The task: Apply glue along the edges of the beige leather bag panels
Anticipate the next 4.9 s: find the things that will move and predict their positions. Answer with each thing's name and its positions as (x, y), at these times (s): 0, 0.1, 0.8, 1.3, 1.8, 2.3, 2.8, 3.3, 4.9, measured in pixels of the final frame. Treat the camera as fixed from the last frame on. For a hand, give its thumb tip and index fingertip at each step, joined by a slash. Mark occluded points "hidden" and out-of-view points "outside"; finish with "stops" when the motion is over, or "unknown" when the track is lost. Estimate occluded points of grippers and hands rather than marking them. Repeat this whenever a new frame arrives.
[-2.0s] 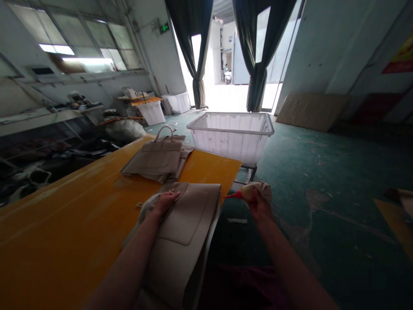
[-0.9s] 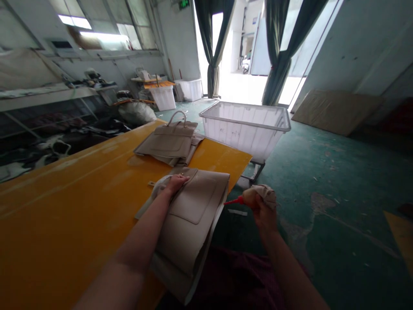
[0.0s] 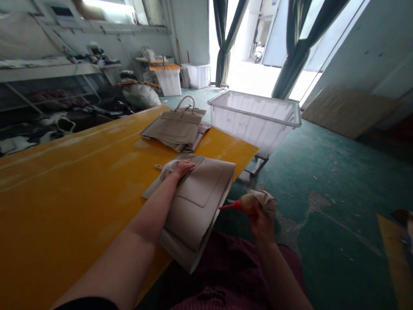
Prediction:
beige leather bag body with gold clasp: hidden hidden (196, 201) (197, 200) (196, 199) (194, 201) (189, 193) (202, 165) (185, 190)
glue bottle with red nozzle: (252, 203) (252, 204) (248, 220) (241, 229) (246, 228) (253, 241) (275, 237) (295, 233) (256, 190)
right hand: (255, 200)/(260, 196) (255, 201)/(260, 197) (249, 217)/(254, 209) (240, 229)/(246, 219) (248, 228)/(253, 218) (259, 238)/(260, 227) unknown

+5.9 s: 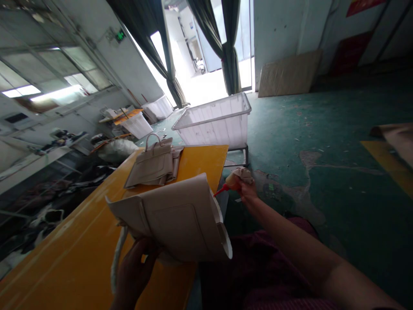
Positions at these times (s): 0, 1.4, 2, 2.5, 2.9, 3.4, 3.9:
glue bottle with red nozzle: hidden (249, 200) (252, 207) (254, 210) (253, 211) (251, 208) (256, 210)

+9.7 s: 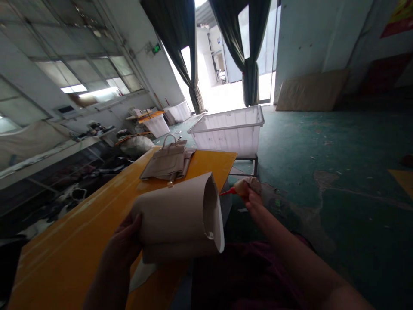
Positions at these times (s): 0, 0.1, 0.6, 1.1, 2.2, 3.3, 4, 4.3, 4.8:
beige leather bag body with gold clasp: (177, 220) (178, 220) (179, 220) (181, 222) (183, 230) (187, 236) (193, 229) (194, 218) (202, 188)
glue bottle with red nozzle: hidden (243, 187) (242, 188) (246, 197) (258, 224) (274, 254) (281, 245) (274, 235) (269, 201)
left hand: (146, 215)/(142, 208) (146, 217)/(143, 210) (149, 219)/(146, 212) (150, 221)/(149, 212) (151, 238)/(149, 226) (155, 254)/(150, 244) (169, 213)/(169, 204) (176, 177)/(176, 180) (179, 184)/(177, 185)

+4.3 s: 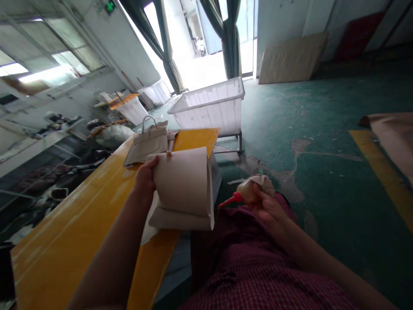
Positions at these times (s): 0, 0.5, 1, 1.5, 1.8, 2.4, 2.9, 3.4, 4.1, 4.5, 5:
beige leather bag body with gold clasp: (182, 189) (186, 162) (182, 177) stops
glue bottle with red nozzle: (252, 190) (248, 165) (244, 174) (237, 173) (239, 175) (240, 175) (240, 174) (236, 170) (239, 176) (240, 177) (243, 177)
left hand: (157, 154)/(158, 157) (161, 160)/(161, 164) (163, 184)/(163, 187) (164, 184)/(165, 188) (164, 185)/(165, 188) (164, 185)/(165, 189) (165, 185)/(166, 190) (165, 185)/(165, 191) (166, 184)/(165, 188) stops
right hand: (250, 185)/(248, 186) (248, 160)/(252, 160) (243, 169)/(249, 169) (235, 167)/(243, 167) (236, 169)/(244, 170) (238, 168)/(246, 169) (239, 168)/(246, 169) (235, 165)/(243, 167) (238, 170)/(246, 171) (239, 174)/(248, 175) (242, 174)/(251, 174)

